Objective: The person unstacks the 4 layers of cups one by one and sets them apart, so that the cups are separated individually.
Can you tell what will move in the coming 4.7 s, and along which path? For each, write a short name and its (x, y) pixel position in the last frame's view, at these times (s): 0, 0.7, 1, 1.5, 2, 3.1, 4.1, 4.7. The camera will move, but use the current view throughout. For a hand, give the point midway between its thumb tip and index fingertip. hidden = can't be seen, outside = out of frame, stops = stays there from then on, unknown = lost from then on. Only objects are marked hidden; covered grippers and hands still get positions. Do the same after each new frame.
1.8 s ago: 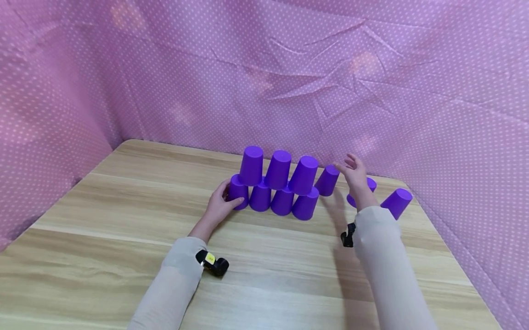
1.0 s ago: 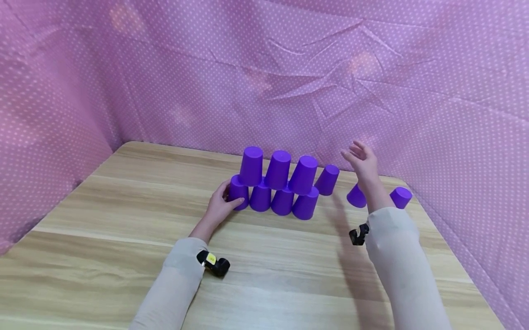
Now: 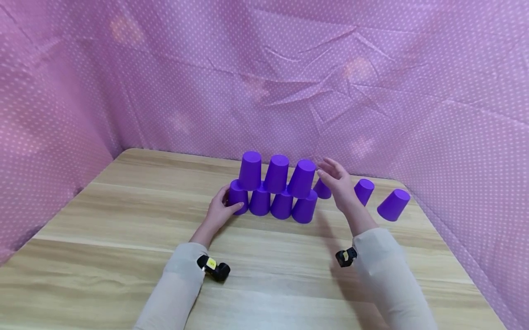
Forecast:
purple plastic cup: (302, 179) (301, 178) (302, 179) (304, 179) (315, 182) (361, 203) (402, 214) (419, 217)
right hand: (318, 165) (301, 171) (300, 171) (303, 172) (315, 174) (364, 197) (402, 207) (420, 209)

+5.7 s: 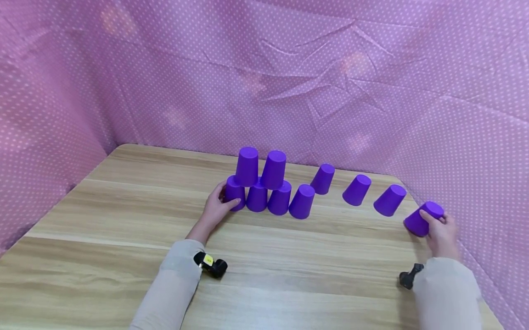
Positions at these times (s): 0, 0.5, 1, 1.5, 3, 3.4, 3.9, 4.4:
right hand: (421, 207) (420, 209) (427, 205) (434, 194) (371, 164) (351, 164) (331, 166) (311, 168)

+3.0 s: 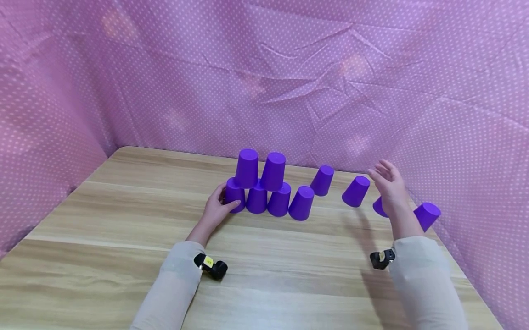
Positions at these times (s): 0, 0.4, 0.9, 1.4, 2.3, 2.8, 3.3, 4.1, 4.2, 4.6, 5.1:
purple plastic cup: (273, 171) (273, 171) (273, 171) (273, 171) (273, 171) (274, 172) (277, 172) (306, 171) (311, 172) (333, 175) (358, 187)
right hand: (370, 165) (350, 165) (330, 168) (310, 169) (279, 164) (274, 163) (277, 163) (307, 163) (312, 164) (335, 167) (360, 179)

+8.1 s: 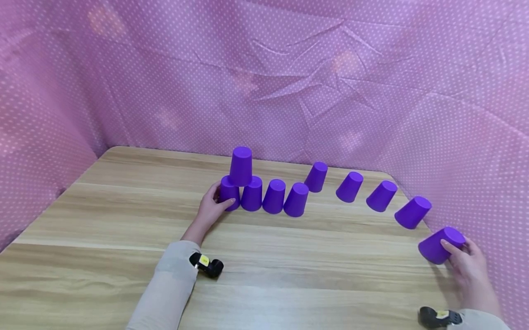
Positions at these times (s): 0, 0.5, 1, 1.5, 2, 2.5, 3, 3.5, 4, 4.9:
right hand: (443, 234) (446, 234) (454, 225) (464, 212) (449, 190) (405, 173) (366, 168) (335, 167) (308, 169) (270, 162)

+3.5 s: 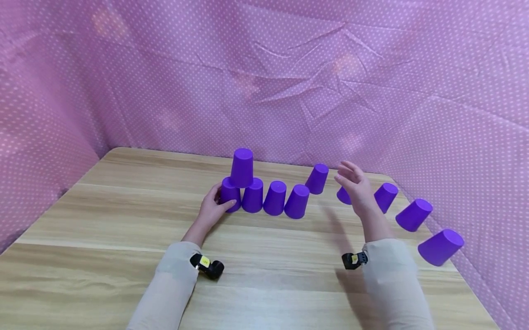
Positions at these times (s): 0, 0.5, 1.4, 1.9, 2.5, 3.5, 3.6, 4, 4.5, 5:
purple plastic cup: (242, 168) (242, 168) (242, 168) (242, 168) (242, 167) (242, 167) (244, 167) (259, 165) (279, 165) (302, 169)
right hand: (335, 168) (308, 170) (271, 162) (253, 163) (240, 160) (239, 159) (241, 160) (255, 159) (275, 159) (299, 164)

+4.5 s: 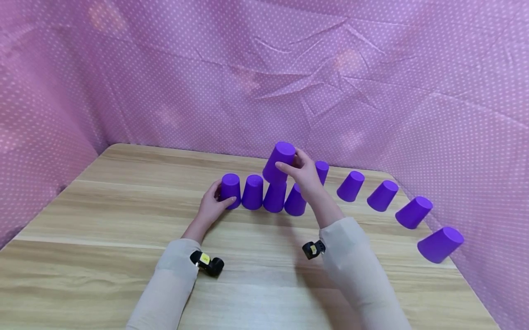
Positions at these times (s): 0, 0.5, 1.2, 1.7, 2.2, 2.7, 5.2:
purple plastic cup: (279, 163) (303, 167) (338, 181) (357, 195) (372, 204) (384, 213) (402, 223)
right hand: (277, 157) (300, 162) (334, 175) (355, 189) (371, 199) (383, 206) (400, 211)

